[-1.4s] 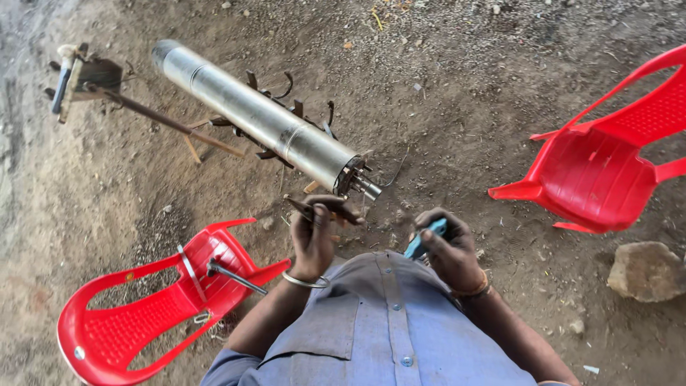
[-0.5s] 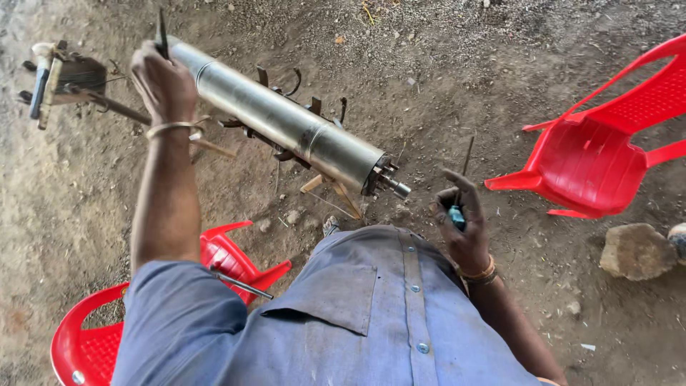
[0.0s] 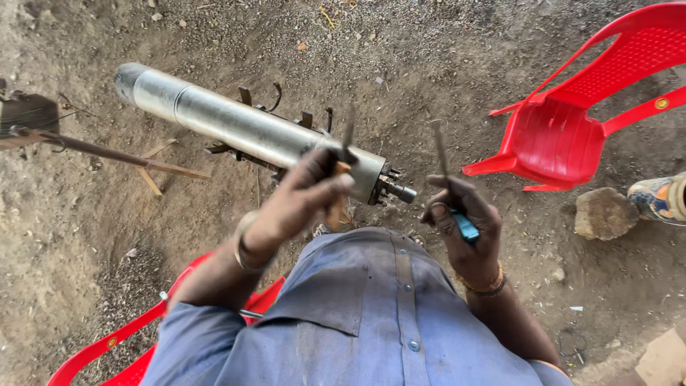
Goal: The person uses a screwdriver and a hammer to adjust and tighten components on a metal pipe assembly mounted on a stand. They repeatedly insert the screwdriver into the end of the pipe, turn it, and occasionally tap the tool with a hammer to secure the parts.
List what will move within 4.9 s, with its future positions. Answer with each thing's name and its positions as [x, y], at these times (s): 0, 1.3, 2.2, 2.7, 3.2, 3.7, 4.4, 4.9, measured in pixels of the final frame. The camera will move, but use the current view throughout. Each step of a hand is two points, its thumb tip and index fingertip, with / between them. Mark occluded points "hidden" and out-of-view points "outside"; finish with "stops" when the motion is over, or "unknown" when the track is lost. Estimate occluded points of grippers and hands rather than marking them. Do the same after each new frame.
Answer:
teal T-handle screwdriver: [457, 210] [318, 164] [349, 145] [349, 146] [342, 154] [320, 170] [408, 292] [469, 385]
orange-handled pliers: [343, 166] [401, 240] [386, 219] [383, 223] [409, 226] [410, 254] outside outside
left hand: [349, 179]/[356, 162] [326, 165]/[319, 144] [333, 142]/[332, 146] [331, 141]/[330, 146] [325, 149]/[325, 154] [315, 164]/[326, 145] [419, 309]/[404, 321] outside
right hand: [431, 206]/[433, 177] [403, 237]/[398, 222] [393, 223]/[376, 233] [392, 225]/[375, 237] [421, 228]/[398, 247] [403, 255]/[386, 264] outside outside

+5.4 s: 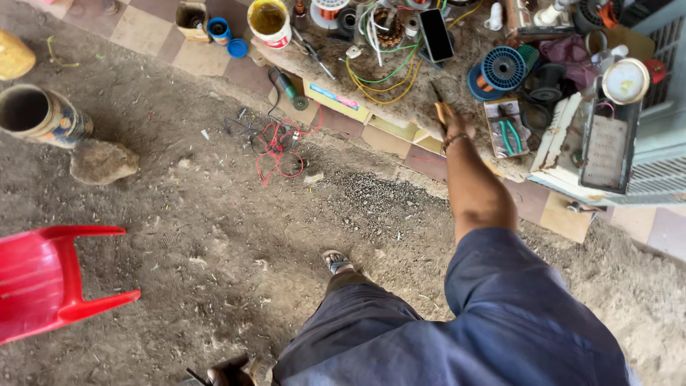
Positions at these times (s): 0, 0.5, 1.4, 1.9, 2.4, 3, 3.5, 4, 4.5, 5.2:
teal T-handle screwdriver: [199, 377] outside outside outside outside outside outside outside outside outside
left hand: [218, 352]/[246, 346] outside/[159, 376] outside outside outside outside outside outside outside outside
right hand: [443, 98]/[445, 97] [217, 363]/[190, 356] outside outside outside outside outside outside outside outside

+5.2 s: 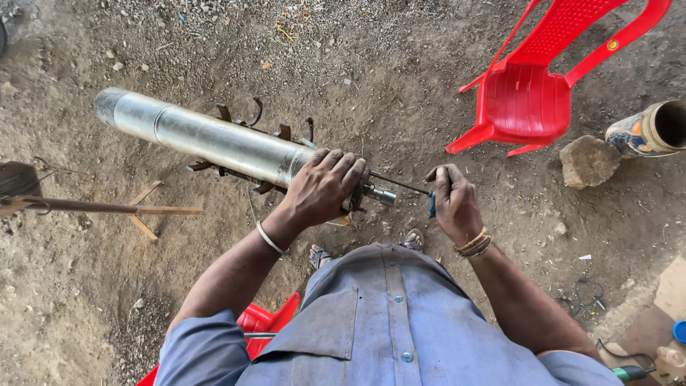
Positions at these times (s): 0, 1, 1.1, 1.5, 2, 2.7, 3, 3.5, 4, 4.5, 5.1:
teal T-handle screwdriver: [422, 193] [406, 178] [407, 182] [416, 183] [425, 188] [428, 193] [427, 211] [329, 112] [332, 117] [330, 118] [410, 233]
left hand: [352, 188]/[360, 158] [353, 194]/[362, 151] [353, 196]/[362, 155] [351, 180]/[358, 154] [352, 179]/[359, 154] [361, 201]/[358, 150] [388, 199]/[397, 169] [319, 131]/[315, 138] [319, 135]/[314, 142] [319, 136]/[315, 139] [375, 233]/[369, 189]
right hand: [437, 173]/[433, 176] [421, 193]/[411, 194] [422, 197]/[414, 197] [408, 189]/[427, 190] [425, 174]/[432, 178] [423, 190]/[436, 189] [399, 229]/[431, 190] [376, 190]/[385, 188] [391, 174]/[387, 204] [393, 180]/[387, 186] [401, 237]/[401, 226]

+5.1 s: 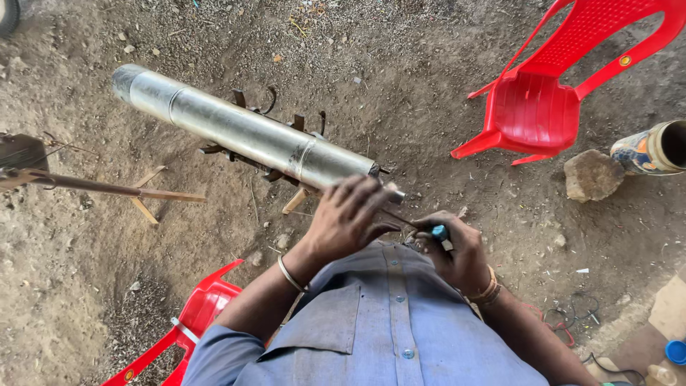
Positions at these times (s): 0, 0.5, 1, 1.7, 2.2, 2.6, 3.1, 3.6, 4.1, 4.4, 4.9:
teal T-handle screwdriver: [427, 229] [428, 226] [420, 219] [433, 225] [433, 221] [428, 234] [434, 232] [435, 224] [429, 223] [431, 224] [439, 214]
left hand: [391, 228]/[390, 184] [372, 204]/[362, 157] [370, 211]/[362, 159] [372, 209]/[370, 160] [355, 187]/[371, 158] [364, 196]/[374, 156] [379, 209]/[372, 156] [373, 207]/[370, 157] [369, 208]/[370, 158] [377, 216]/[371, 159] [373, 183]/[379, 152]
right hand: [418, 234]/[419, 223] [428, 233]/[428, 224] [431, 228]/[421, 218] [423, 254]/[461, 193] [446, 214]/[440, 215] [440, 224]/[439, 209] [444, 225]/[446, 210] [445, 218]/[445, 205] [426, 231]/[433, 213] [429, 234]/[434, 213] [452, 207]/[445, 205]

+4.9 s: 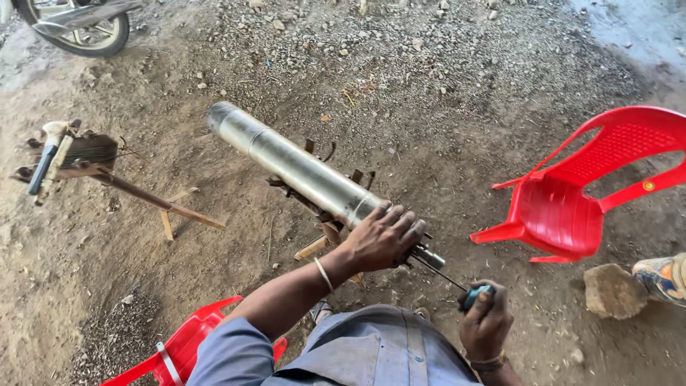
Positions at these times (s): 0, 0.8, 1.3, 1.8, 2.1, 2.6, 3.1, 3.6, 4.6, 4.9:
teal T-handle screwdriver: [468, 292] [485, 294] [483, 302] [480, 298] [471, 295] [472, 289] [471, 286] [492, 293] [414, 190] [414, 187]
left hand: [411, 248]/[423, 221] [418, 247]/[430, 221] [409, 249]/[430, 223] [414, 255]/[434, 232] [404, 257]/[433, 233] [415, 255]/[439, 233] [417, 254]/[440, 234] [418, 261]/[442, 232] [392, 202]/[390, 201] [393, 202]/[391, 201]
right hand: [483, 287]/[476, 284] [482, 301]/[491, 269] [458, 321]/[473, 292] [465, 290]/[477, 293] [480, 289]/[478, 285] [504, 279]/[480, 295] [502, 267]/[487, 289] [511, 280]/[499, 295] [439, 250]/[437, 256] [441, 240]/[430, 260]

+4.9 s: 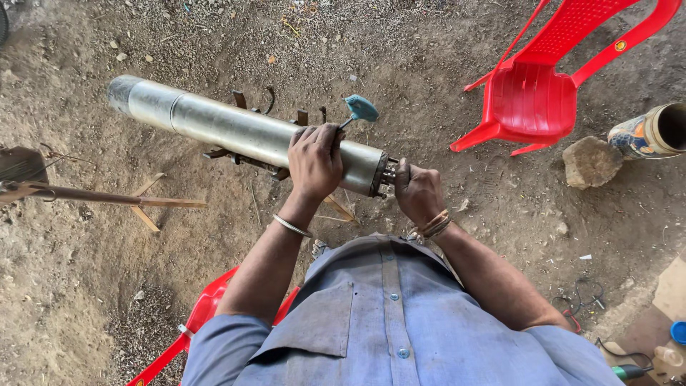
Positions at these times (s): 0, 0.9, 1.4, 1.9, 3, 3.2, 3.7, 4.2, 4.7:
teal T-handle screwdriver: [356, 112] [412, 175] [413, 237] [316, 278] [245, 339] [236, 330] [228, 330] stops
green-handled screwdriver: hidden hidden hidden hidden hidden [338, 328] [355, 286] [479, 253] [489, 243]
left hand: [339, 135]/[338, 133] [367, 179]/[374, 173] [388, 246]/[389, 233] [314, 306]/[311, 302] [204, 360]/[209, 360] [199, 350]/[206, 350] [229, 326]/[223, 334] [319, 284]/[306, 299] [350, 255]/[332, 270]
right hand: [403, 160]/[398, 183] [426, 197]/[443, 165] [437, 241]/[427, 208] [324, 231]/[323, 220] [328, 309]/[335, 310] [326, 312]/[333, 310] [354, 281]/[350, 274] [478, 244]/[470, 240] [484, 226]/[490, 238]

